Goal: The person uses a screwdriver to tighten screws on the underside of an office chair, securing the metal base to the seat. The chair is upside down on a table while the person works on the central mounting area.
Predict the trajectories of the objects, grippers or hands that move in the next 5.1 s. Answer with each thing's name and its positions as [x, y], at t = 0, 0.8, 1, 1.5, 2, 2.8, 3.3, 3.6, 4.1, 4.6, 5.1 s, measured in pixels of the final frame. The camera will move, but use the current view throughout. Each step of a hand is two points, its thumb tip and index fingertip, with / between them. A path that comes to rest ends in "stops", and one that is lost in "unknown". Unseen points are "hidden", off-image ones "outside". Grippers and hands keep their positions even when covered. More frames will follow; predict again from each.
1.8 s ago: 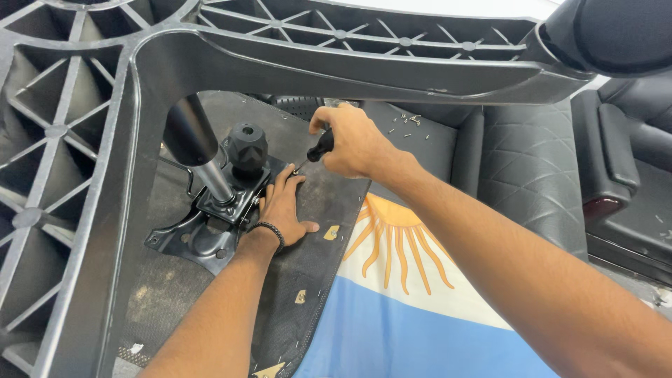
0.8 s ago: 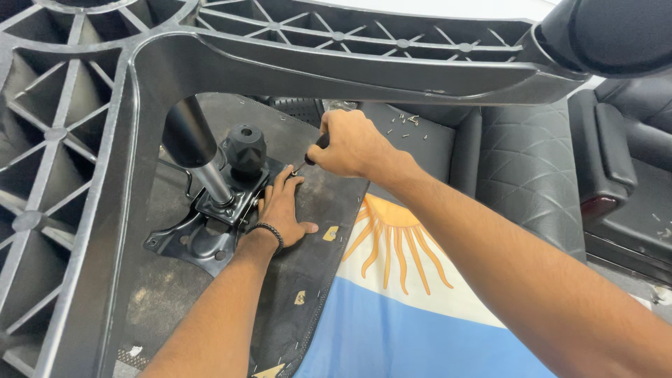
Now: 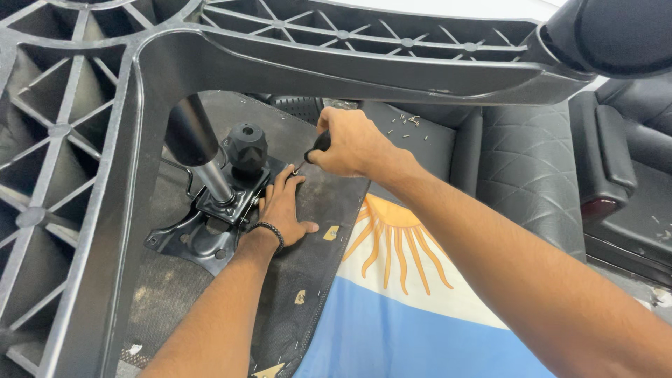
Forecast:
right hand: [315, 155]/[325, 133] [317, 142]/[333, 133] [317, 150]/[329, 126] [320, 154]/[328, 130] [321, 153]/[327, 132] [314, 153]/[328, 127] [325, 159]/[319, 140] [321, 148]/[341, 150] [313, 145]/[329, 137] [307, 158]/[323, 136] [308, 151]/[327, 129]

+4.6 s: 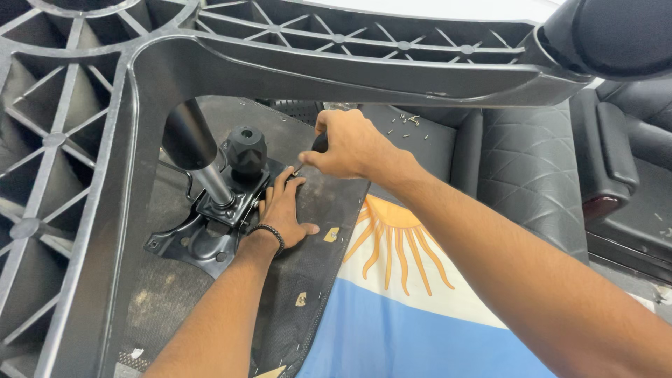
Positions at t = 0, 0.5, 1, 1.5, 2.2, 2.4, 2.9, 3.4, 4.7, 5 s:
right hand: [308, 159]/[325, 137] [309, 153]/[329, 130] [318, 152]/[322, 130] [319, 153]/[323, 132] [312, 154]/[328, 132] [318, 141]/[338, 142] [316, 136]/[336, 134] [309, 143]/[329, 126] [324, 145]/[342, 149] [327, 158]/[321, 142]

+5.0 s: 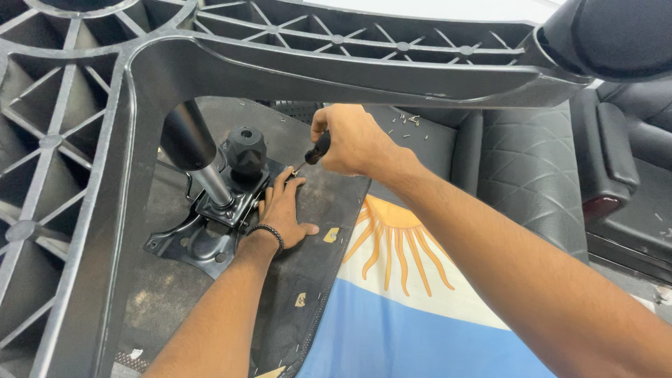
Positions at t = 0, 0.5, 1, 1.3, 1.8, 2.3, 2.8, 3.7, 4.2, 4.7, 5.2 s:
right hand: [328, 159]/[322, 143] [316, 149]/[327, 134] [315, 142]/[331, 133] [313, 149]/[329, 125] [316, 149]/[319, 127] [322, 147]/[325, 128] [319, 148]/[330, 131] [319, 137]/[337, 129] [314, 146]/[328, 126] [328, 146]/[322, 122] [314, 141]/[326, 125]

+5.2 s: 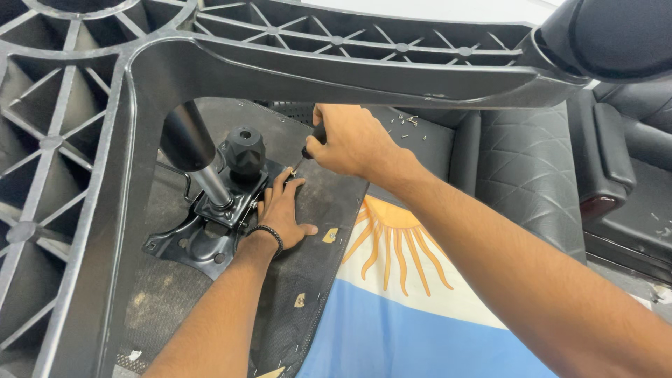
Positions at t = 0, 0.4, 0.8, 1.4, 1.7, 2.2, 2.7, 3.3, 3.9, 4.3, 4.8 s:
right hand: [312, 141]/[323, 125] [304, 132]/[323, 119] [315, 145]/[325, 125] [314, 150]/[323, 127] [316, 143]/[330, 130] [309, 136]/[322, 109] [316, 148]/[326, 121] [315, 150]/[328, 127] [317, 149]/[320, 125] [318, 143]/[326, 129] [319, 148]/[330, 136]

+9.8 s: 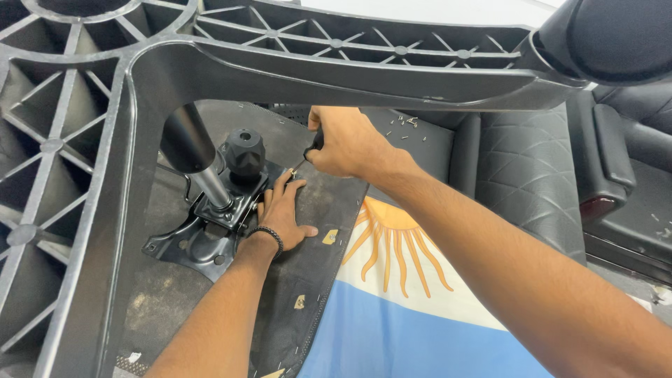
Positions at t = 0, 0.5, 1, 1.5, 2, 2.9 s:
right hand: [316, 153]/[319, 129] [320, 156]/[311, 130] [318, 157]/[318, 141] [320, 149]/[338, 148] [312, 155]/[336, 145] [315, 148]/[326, 140]

